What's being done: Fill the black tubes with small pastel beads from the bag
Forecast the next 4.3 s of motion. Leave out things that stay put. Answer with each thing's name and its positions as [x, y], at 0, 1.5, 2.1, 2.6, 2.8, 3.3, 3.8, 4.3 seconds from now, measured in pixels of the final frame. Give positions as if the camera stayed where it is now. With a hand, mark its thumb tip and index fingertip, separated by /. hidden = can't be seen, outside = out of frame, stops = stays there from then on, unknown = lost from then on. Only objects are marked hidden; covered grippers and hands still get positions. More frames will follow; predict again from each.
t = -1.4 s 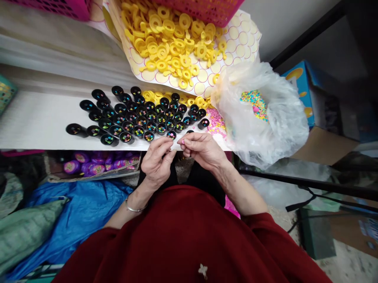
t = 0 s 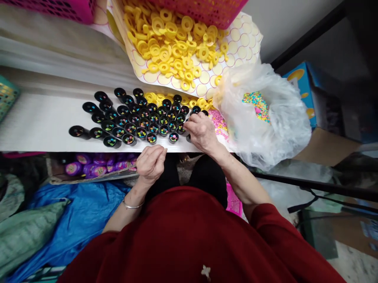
right hand: [185, 124]/[184, 131] [182, 124]/[181, 130] [185, 121]/[183, 125] [223, 127]/[220, 128] [221, 129]/[216, 131] [212, 134]/[207, 136] [211, 132]/[208, 135] [214, 143]/[211, 145]

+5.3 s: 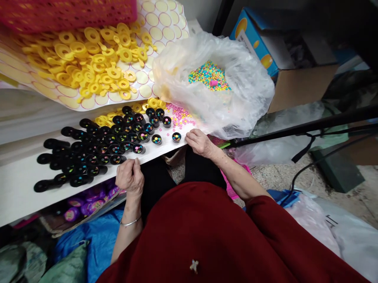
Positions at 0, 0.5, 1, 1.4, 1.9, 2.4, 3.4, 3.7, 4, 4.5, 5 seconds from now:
right hand: [189, 142]/[183, 142] [187, 139]/[184, 140] [174, 122]/[172, 125] [151, 119]/[154, 123] [151, 119]/[155, 124] [155, 115]/[158, 118] [152, 117]/[152, 121] [153, 118]/[150, 119] [151, 116]/[151, 119] [182, 125]/[182, 128] [183, 128]/[183, 134]

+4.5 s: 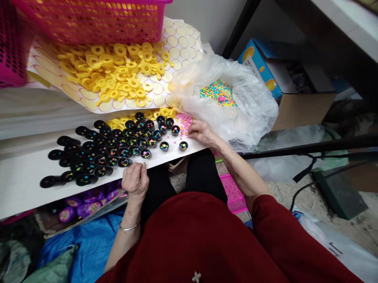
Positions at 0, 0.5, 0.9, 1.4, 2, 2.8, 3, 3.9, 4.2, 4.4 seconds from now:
right hand: [189, 134]/[189, 137] [190, 137]/[189, 143] [191, 138]/[190, 143] [173, 120]/[172, 123] [170, 120]/[169, 125] [177, 115]/[176, 119] unknown

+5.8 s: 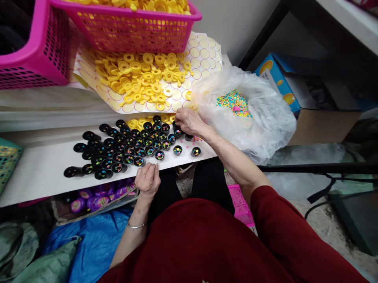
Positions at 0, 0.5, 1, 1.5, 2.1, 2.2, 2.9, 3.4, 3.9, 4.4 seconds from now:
pinch of small pink beads: hidden hidden hidden hidden hidden hidden hidden [189, 157] [205, 177] [211, 173]
left hand: [157, 166]/[156, 165] [157, 165]/[156, 165] [156, 165]/[154, 164] [156, 165]/[153, 164] [156, 164]/[154, 164] [155, 164]/[154, 164] [157, 165]/[155, 164] [174, 175]/[173, 174] [211, 179]/[206, 179] [216, 177]/[211, 176]
right hand: [178, 122]/[177, 126] [179, 121]/[177, 125] [208, 133]/[205, 135] [203, 137]/[202, 139] [204, 141]/[200, 145] [203, 144]/[200, 147] [200, 140]/[199, 144] [189, 158]/[185, 158] [207, 179]/[201, 179] [213, 177]/[207, 174]

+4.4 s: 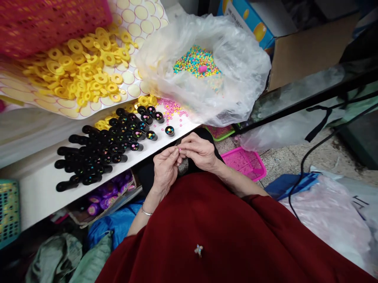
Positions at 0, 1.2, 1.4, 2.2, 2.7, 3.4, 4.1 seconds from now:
left hand: [181, 150]/[181, 151] [183, 169]/[182, 171] stops
right hand: [181, 151]/[176, 150] [146, 110]/[144, 112] [147, 110]/[144, 111] [142, 110]/[145, 113] [139, 111]/[144, 115] [141, 112]/[143, 114] [140, 108]/[142, 109]

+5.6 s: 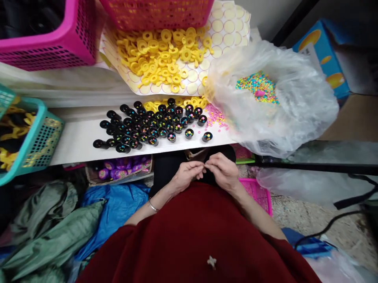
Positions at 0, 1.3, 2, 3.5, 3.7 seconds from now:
pinch of small pink beads: [204, 165] [193, 135] [183, 117] hidden hidden
left hand: [203, 168]/[204, 171] [194, 164]/[194, 166] [197, 173]/[196, 173] [199, 170]/[195, 172] [200, 169]/[198, 171]
right hand: [208, 163]/[205, 166] [190, 135]/[188, 140] [188, 120]/[186, 125] unknown

